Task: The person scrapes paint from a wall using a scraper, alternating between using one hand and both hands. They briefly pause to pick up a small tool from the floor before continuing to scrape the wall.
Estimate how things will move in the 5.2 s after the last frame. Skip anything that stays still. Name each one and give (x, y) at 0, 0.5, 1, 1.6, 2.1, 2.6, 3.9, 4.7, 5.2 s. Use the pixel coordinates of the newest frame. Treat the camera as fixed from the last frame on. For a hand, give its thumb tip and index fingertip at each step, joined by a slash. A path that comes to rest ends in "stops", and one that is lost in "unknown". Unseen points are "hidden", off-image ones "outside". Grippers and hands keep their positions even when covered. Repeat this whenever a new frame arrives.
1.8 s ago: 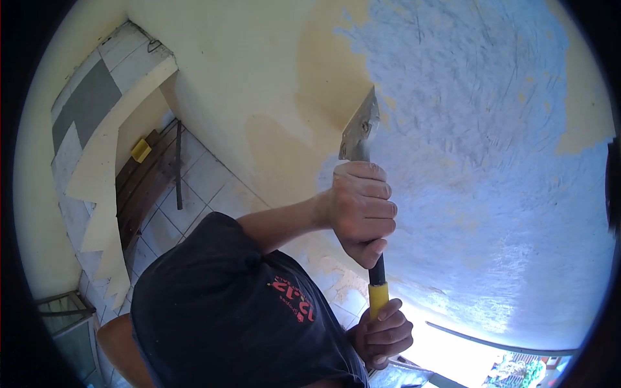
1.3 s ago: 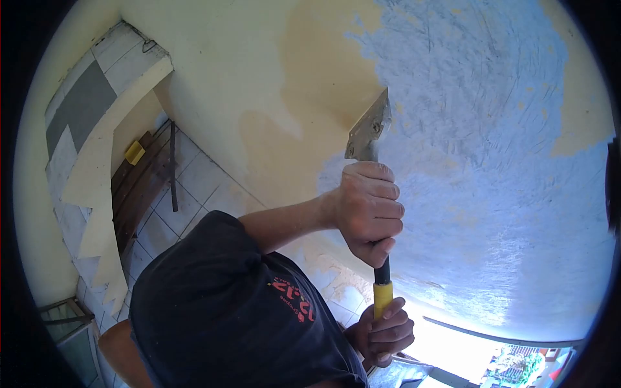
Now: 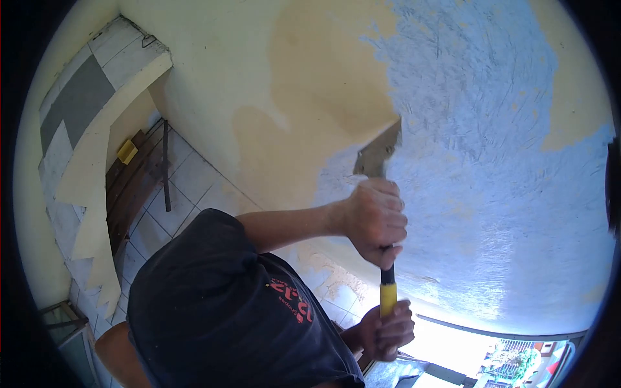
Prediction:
paint scraper with yellow and black handle: (383, 231) (378, 228) (372, 221) (364, 199) (363, 192) (364, 229) (373, 230) (372, 219) (374, 220)
left hand: (393, 239)/(377, 229) (389, 234)/(374, 225) (384, 225)/(366, 211) (381, 222)/(361, 208) (380, 211)/(360, 199) (374, 241)/(360, 230) (384, 236)/(368, 228) (385, 243)/(369, 230) (387, 241)/(370, 230)
right hand: (394, 342)/(384, 344) (384, 341)/(377, 342) (379, 340)/(372, 340) (374, 333)/(366, 335) (379, 324)/(368, 328) (370, 339)/(364, 338) (376, 335)/(368, 334) (377, 342)/(368, 339) (380, 339)/(371, 334)

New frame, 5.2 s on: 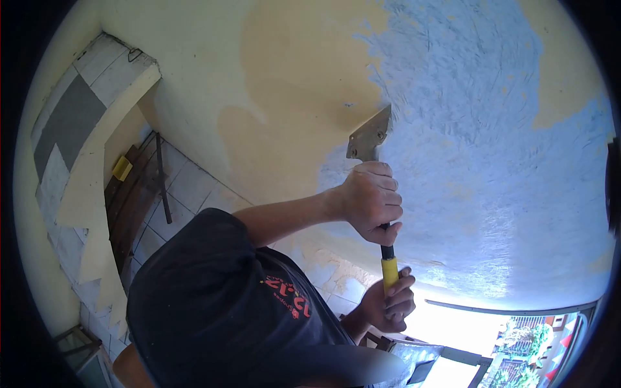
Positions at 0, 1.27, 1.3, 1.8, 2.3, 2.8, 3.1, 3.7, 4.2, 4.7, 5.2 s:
paint scraper with yellow and black handle: (379, 210) (368, 217) (366, 211) (367, 214) (363, 211) (363, 215) (363, 217) (361, 223) stops
left hand: (393, 228)/(377, 219) (380, 228)/(366, 220) (379, 225)/(364, 216) (379, 226)/(365, 220) (376, 225)/(362, 218) (374, 227)/(360, 220) (374, 229)/(362, 221) (371, 232)/(358, 226) stops
right hand: (397, 324)/(387, 321) (383, 318)/(376, 315) (382, 317)/(375, 314) (382, 313)/(374, 312) (377, 315)/(372, 312) (376, 314)/(368, 313) stops

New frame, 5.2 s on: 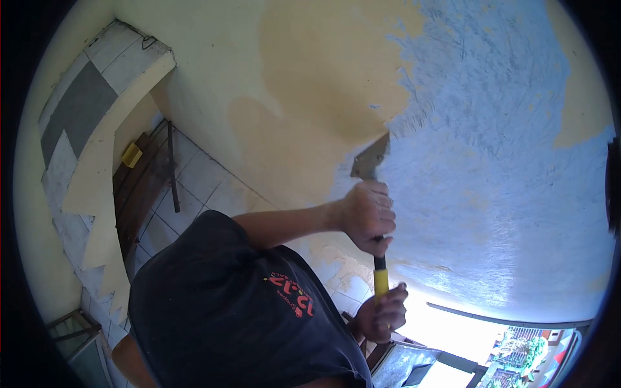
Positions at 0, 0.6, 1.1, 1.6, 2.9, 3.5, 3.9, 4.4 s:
paint scraper with yellow and black handle: (376, 225) (375, 222) (376, 225) (375, 230) (368, 224) (364, 219) (366, 222) (369, 223)

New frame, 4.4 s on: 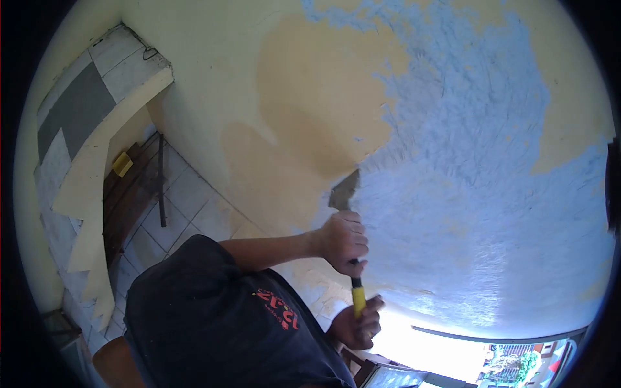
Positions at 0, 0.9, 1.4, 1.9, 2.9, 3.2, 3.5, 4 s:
left hand: (359, 260)/(346, 251) (360, 261)/(347, 252) (359, 266)/(347, 258) (354, 261)/(341, 252) (354, 266)/(342, 258) (352, 259)/(340, 251) (351, 259)/(340, 251) (347, 260)/(336, 250)
right hand: (369, 333)/(358, 331) (368, 331)/(357, 335) (367, 325)/(355, 334) (366, 321)/(351, 329) (365, 335)/(354, 340) (365, 328)/(352, 333) (361, 328)/(349, 330) (356, 324)/(343, 327)

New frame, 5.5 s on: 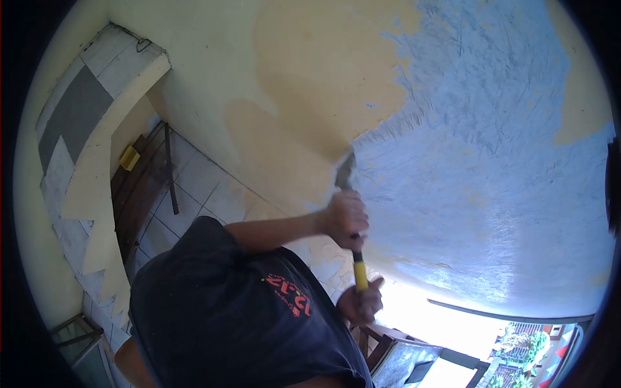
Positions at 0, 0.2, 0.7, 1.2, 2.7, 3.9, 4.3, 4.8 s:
paint scraper with yellow and black handle: (352, 225) (351, 224) (347, 223) (347, 222) (341, 217) (322, 250) (338, 288) (339, 298)
left hand: (361, 235)/(348, 227) (359, 233)/(347, 225) (355, 233)/(343, 225) (356, 234)/(345, 226) (351, 229)/(340, 221) (331, 254)/(321, 252) (345, 287)/(335, 287) (451, 379)/(451, 384)
right hand: (370, 295)/(361, 305) (370, 301)/(360, 305) (366, 290)/(354, 299) (361, 296)/(353, 301) (365, 292)/(357, 296) (336, 293)/(337, 282) (352, 312)/(345, 306) (318, 318)/(315, 314)

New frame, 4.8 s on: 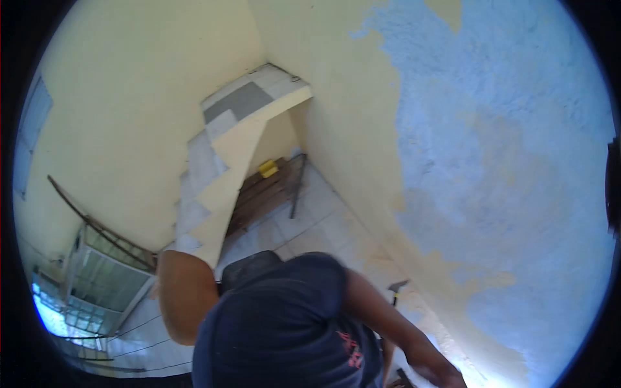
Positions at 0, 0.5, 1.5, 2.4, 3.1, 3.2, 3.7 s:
paint scraper with yellow and black handle: (393, 308) (393, 313) (394, 323) (390, 195) (398, 186) stops
left hand: (460, 384)/outside outside (387, 305)/(394, 303) (383, 185)/(383, 180) (400, 182)/(394, 181) stops
right hand: (363, 319)/(363, 317) (329, 347)/(330, 344) (392, 335)/(396, 333) (386, 222)/(393, 222) (394, 220)/(399, 224) stops

